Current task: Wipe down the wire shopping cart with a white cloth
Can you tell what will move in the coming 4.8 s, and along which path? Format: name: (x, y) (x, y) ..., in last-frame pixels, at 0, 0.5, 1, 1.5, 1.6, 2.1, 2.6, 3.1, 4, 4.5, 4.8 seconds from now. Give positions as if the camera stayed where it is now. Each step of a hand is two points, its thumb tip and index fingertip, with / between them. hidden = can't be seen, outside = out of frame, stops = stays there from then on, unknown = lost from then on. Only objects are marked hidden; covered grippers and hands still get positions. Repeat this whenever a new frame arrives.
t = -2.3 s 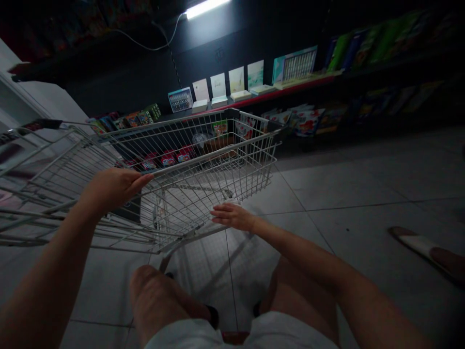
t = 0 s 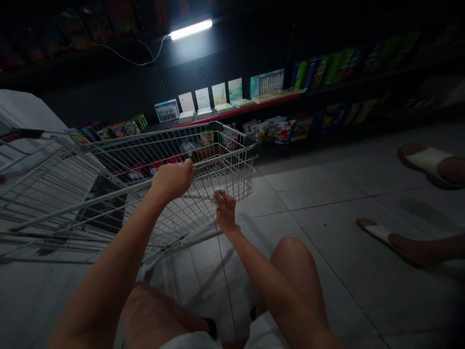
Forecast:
wire shopping cart: (134, 191) (132, 195) (137, 192) (136, 191) (137, 191) (133, 192) (123, 201) (117, 208) (119, 200) stops
white cloth: (220, 195) (235, 179) (230, 186) (226, 192) (227, 191) (215, 165) (230, 166) (228, 175) (216, 203) (219, 221) (221, 212)
left hand: (195, 169)/(188, 170) (191, 176)/(182, 175) (192, 177)/(182, 174) (189, 176)/(180, 174) (188, 176)/(181, 174) (181, 180)/(171, 183) (166, 191)/(154, 197) (157, 200)/(145, 206) (221, 182)/(210, 184) (217, 181)/(207, 183) (217, 181)/(207, 183)
right hand: (221, 207)/(214, 194) (235, 190)/(236, 172) unknown

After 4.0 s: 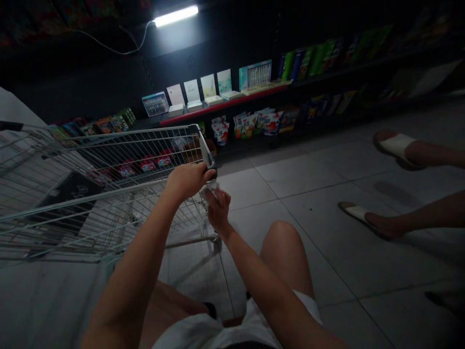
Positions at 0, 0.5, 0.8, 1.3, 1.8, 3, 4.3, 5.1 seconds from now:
wire shopping cart: (113, 192) (114, 192) (115, 193) (116, 190) (118, 188) (100, 196) (115, 180) (131, 169)
white cloth: (210, 192) (213, 210) (215, 201) (219, 214) (213, 195) (199, 169) (196, 191) (175, 200)
left hand: (214, 169)/(203, 174) (210, 169)/(200, 172) (210, 169)/(200, 173) (209, 170)/(199, 173) (209, 170)/(198, 174) (205, 207)/(188, 206) (182, 194)/(170, 199) (167, 189)/(162, 197)
right hand: (211, 199)/(203, 188) (218, 216)/(209, 206) (215, 211)/(209, 198) (223, 220)/(219, 207) (219, 195)/(212, 184) (204, 170)/(194, 169) (194, 207)/(187, 194) (173, 214)/(168, 198)

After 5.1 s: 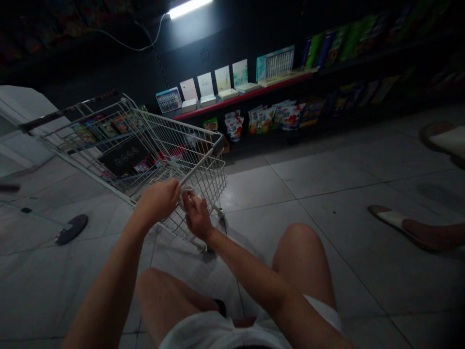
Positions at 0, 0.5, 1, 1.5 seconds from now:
white cloth: (187, 197) (180, 217) (190, 237) (206, 221)
right hand: (186, 211)/(181, 194) (176, 232)/(168, 219) (195, 242)/(184, 242) (212, 225)/(204, 216)

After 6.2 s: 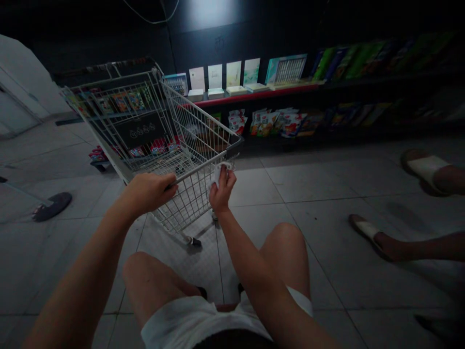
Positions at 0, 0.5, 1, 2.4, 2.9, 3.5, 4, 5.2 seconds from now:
wire shopping cart: (161, 148) (162, 146) (167, 146) (152, 153) stops
white cloth: (219, 174) (237, 144) (228, 181) (208, 171) (219, 169) (218, 185) (223, 177) (219, 229)
left hand: (174, 188)/(169, 191) (203, 161)/(193, 165) (224, 153)/(213, 157) (183, 185)/(169, 194) (203, 180)/(194, 183) (209, 175)/(197, 179) (212, 175)/(200, 178) (217, 168)/(204, 173)
right hand: (216, 185)/(223, 167) (232, 162)/(241, 139) (228, 187)/(229, 171) (219, 167)/(198, 166) (219, 184)/(219, 163) (219, 188)/(211, 175) (221, 194)/(228, 172) (220, 218)/(217, 216)

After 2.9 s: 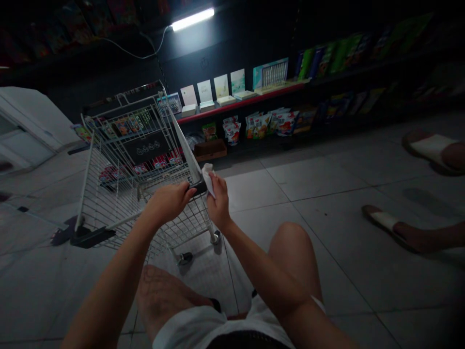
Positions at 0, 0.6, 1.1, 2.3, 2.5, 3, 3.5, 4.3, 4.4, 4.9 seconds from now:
wire shopping cart: (145, 173) (148, 173) (145, 173) (147, 173) (146, 172) (147, 169) (151, 170) (158, 172) (161, 170) (176, 164)
white cloth: (209, 178) (213, 192) (214, 184) (221, 235) (215, 217) (220, 205) (216, 221) (198, 214) (201, 225) (191, 216)
left hand: (193, 190)/(187, 193) (199, 185)/(190, 190) (201, 184)/(192, 188) (205, 178)/(196, 183) (204, 179)/(196, 183) (218, 164)/(205, 172) (209, 178)/(197, 185) (182, 214)/(173, 225) (174, 216)/(164, 229) (163, 212)/(151, 225)
right hand: (211, 191)/(208, 173) (215, 195)/(206, 184) (215, 201)/(218, 180) (220, 224)/(218, 222) (218, 207)/(216, 209) (220, 212)/(214, 199) (217, 211)/(212, 207) (202, 226)/(194, 207) (204, 234)/(197, 215) (193, 224)/(183, 208)

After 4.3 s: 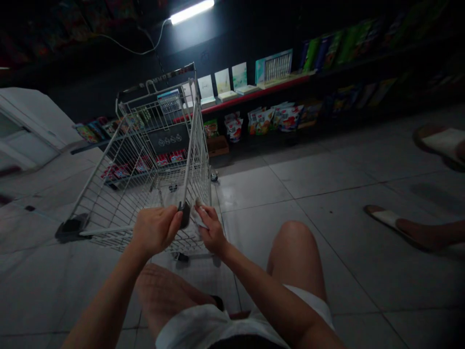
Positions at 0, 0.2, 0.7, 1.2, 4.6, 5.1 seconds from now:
wire shopping cart: (156, 173) (158, 170) (174, 164) (181, 156) (172, 159) (174, 158)
white cloth: (198, 214) (202, 225) (191, 216) (185, 187) (168, 165) (188, 171)
left hand: (181, 215)/(172, 227) (173, 217)/(163, 230) (161, 214)/(149, 226) (165, 202)/(156, 213) (169, 167)/(167, 180) (165, 174)/(162, 182)
right hand: (202, 226)/(194, 207) (205, 234)/(197, 215) (193, 224)/(183, 208) (182, 202)/(182, 179) (171, 178)/(164, 163) (187, 179)/(185, 162)

